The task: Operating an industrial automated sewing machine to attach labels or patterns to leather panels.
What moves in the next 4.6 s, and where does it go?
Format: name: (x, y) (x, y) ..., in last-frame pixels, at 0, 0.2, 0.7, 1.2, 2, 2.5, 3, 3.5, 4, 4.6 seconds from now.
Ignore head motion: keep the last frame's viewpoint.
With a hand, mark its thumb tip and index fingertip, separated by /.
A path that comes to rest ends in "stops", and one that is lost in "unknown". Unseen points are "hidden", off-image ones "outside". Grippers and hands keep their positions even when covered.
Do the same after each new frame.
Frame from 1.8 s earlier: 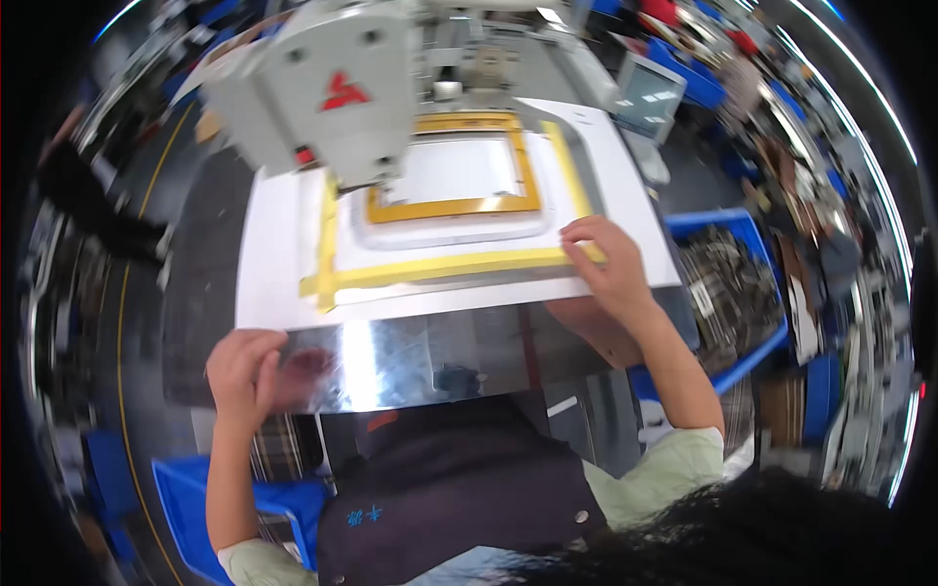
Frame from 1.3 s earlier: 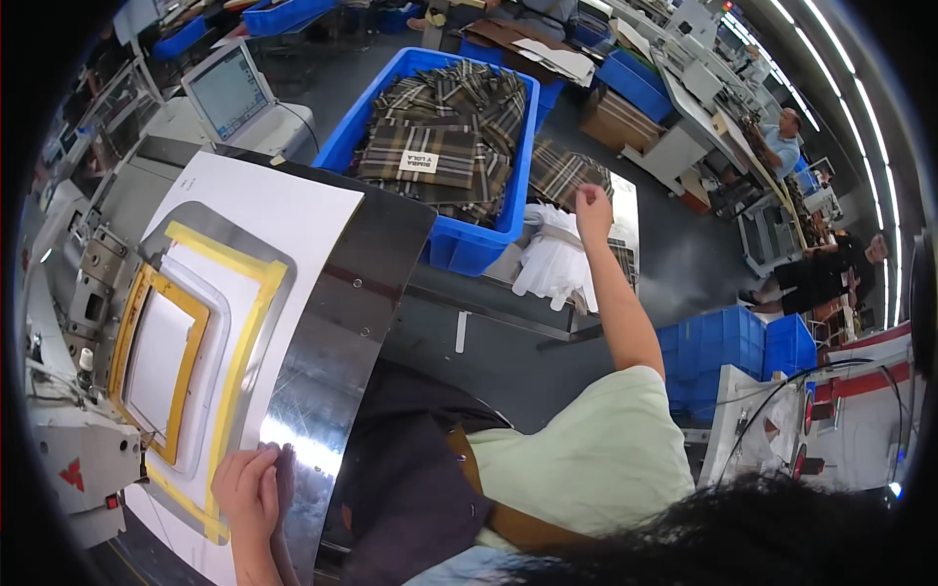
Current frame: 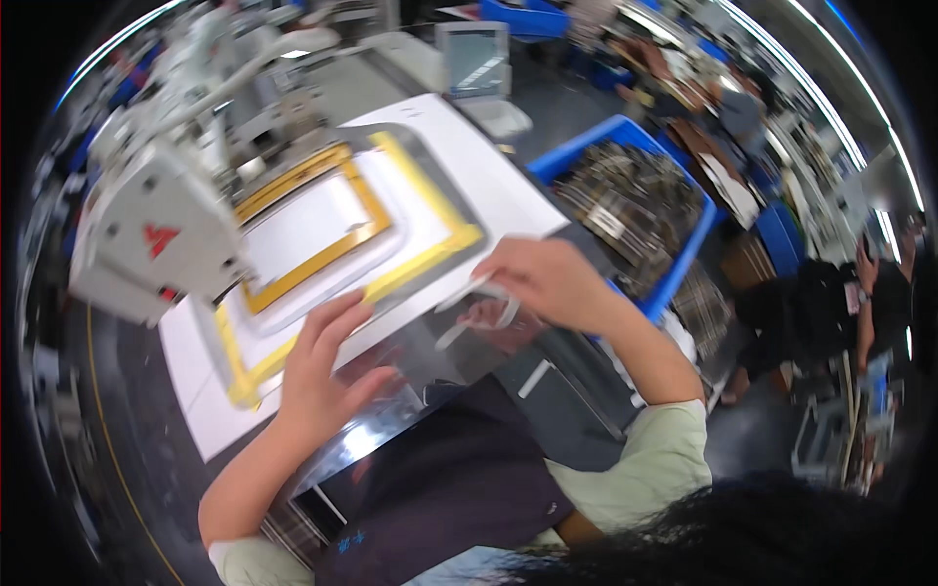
white backing strip: (469, 293) (357, 358) (343, 355) (293, 329) (313, 272) (326, 261) (307, 255) stops
white backing strip: (476, 316) (372, 365) (368, 387) stops
plain plaid fabric panel: (298, 527) (298, 527) (298, 527) (298, 527) (298, 527) (298, 527) (298, 527) (298, 527) (298, 527) (284, 542)
left hand: (383, 365)/(370, 317) (351, 381)/(333, 360) (313, 388)/(309, 386) (270, 343)/(264, 357) (319, 342)/(292, 294) (316, 345)/(289, 295) (320, 348)/(304, 312) (329, 344)/(318, 329) (184, 564)/(186, 563) (305, 511)/(305, 517)
right hand: (500, 281)/(488, 272) (377, 369)/(365, 353) (386, 334)/(379, 321) (305, 312)/(319, 304) (334, 256)/(351, 244) (361, 241)/(391, 217) (351, 197)/(372, 196) (349, 242)/(353, 235) (347, 259)/(331, 254) (376, 327)/(362, 327)

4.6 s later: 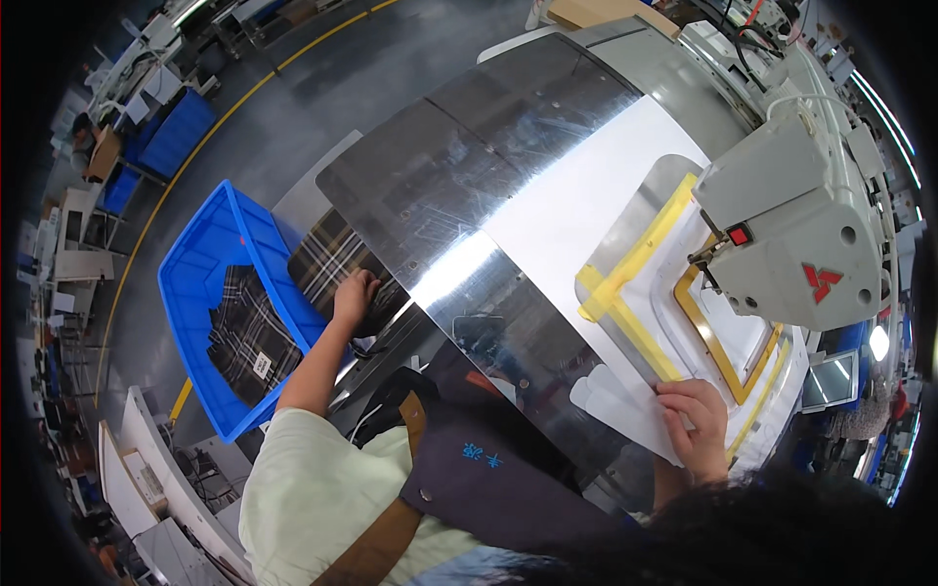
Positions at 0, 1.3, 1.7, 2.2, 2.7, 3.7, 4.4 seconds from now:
plain plaid fabric panel: (337, 264) (565, 227) (556, 204) (561, 234) (585, 251) (670, 322) (686, 298)
left hand: (379, 281)/(370, 280) (634, 192)/(633, 176) (650, 205)/(666, 170) (646, 188)/(650, 172) (646, 199)/(675, 178) (667, 197)/(681, 182) (637, 176)/(645, 161)
right hand: (663, 411)/(665, 401) (605, 429)/(612, 387) (629, 347)/(629, 313) (606, 295)/(598, 259) (628, 334)/(631, 300) (755, 364)/(758, 355) (778, 319)/(780, 315)

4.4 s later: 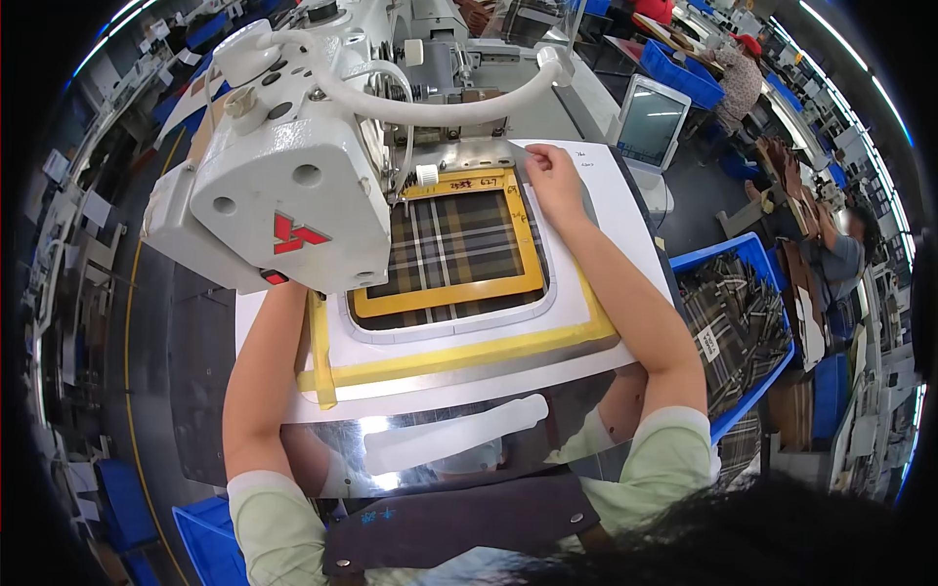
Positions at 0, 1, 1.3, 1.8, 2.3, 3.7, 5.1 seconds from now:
plain plaid fabric panel: (447, 252) (448, 259) (449, 262) (407, 324) stops
plaid pocket piece with BIMBA Y LOLA label: (714, 340) (714, 340) (714, 340) (714, 340) (708, 333) (437, 260) (454, 252)
left hand: (312, 241)/(308, 223) (401, 380)/(394, 347) (400, 384)/(393, 352) (371, 370)/(371, 343) (376, 365)/(378, 341) (354, 257)/(362, 217) (364, 275)/(372, 250)
right hand: (528, 163)/(528, 156) (518, 344)/(512, 326) (517, 347)/(511, 327) (603, 294)/(602, 283) (723, 318)/(728, 315) (415, 218)/(419, 210) (409, 319)/(393, 301)

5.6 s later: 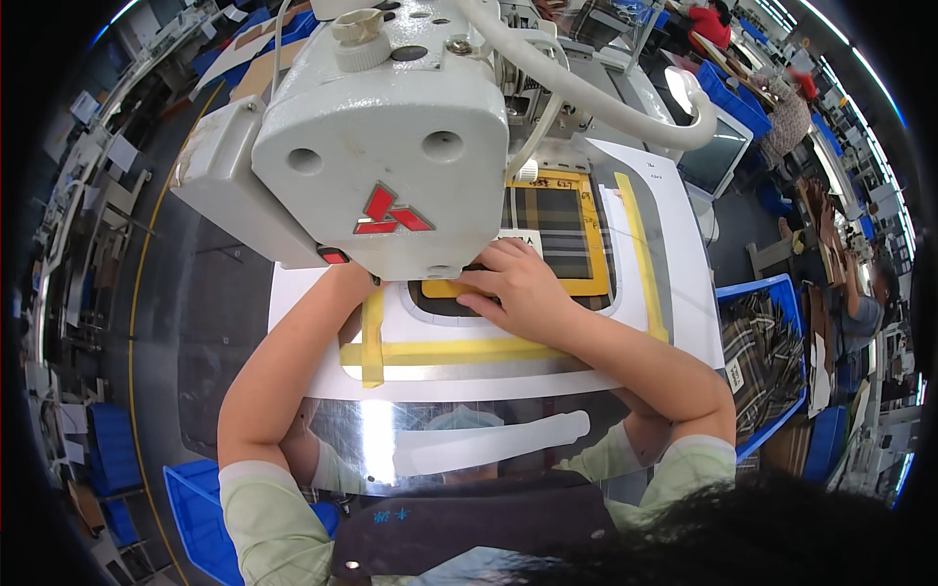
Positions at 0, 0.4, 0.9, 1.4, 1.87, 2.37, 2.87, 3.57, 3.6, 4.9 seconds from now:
plaid pocket piece with BIMBA Y LOLA label: (525, 239) (528, 237) (517, 225) (480, 258) (476, 243) (501, 246) (498, 248) (482, 251) (482, 252) (429, 256)
left hand: (417, 242)/(434, 211) (411, 241)/(428, 210) (397, 239)/(418, 215) (381, 230)/(386, 210) (371, 223)/(371, 203) (429, 290)/(444, 246) (428, 291)/(442, 244) (424, 296)/(432, 246) (423, 295)/(430, 246) (431, 302)/(431, 246)
right hand: (466, 299)/(456, 280) (466, 297)/(459, 279) (463, 292)/(452, 270) (446, 256)/(437, 226) (463, 259)/(461, 220) (556, 272)/(566, 229) (559, 270)/(568, 230) (559, 271)/(562, 230) (557, 271)/(561, 230) (466, 288)/(470, 248)

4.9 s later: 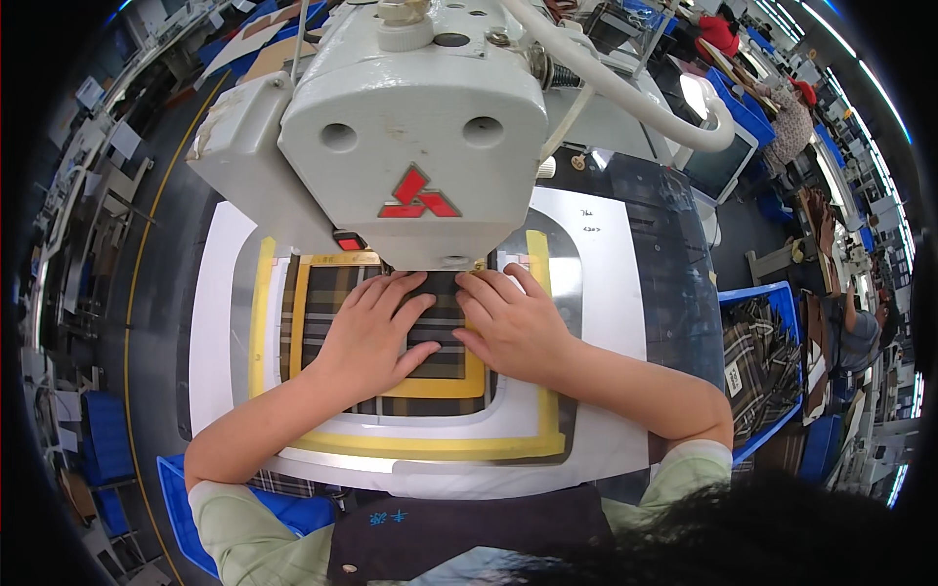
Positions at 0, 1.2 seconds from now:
plaid pocket piece with BIMBA Y LOLA label: (425, 322) (369, 355)
left hand: (429, 348)/(428, 298) (423, 416)/(438, 393)
right hand: (461, 334)/(465, 297) (462, 429)/(452, 407)

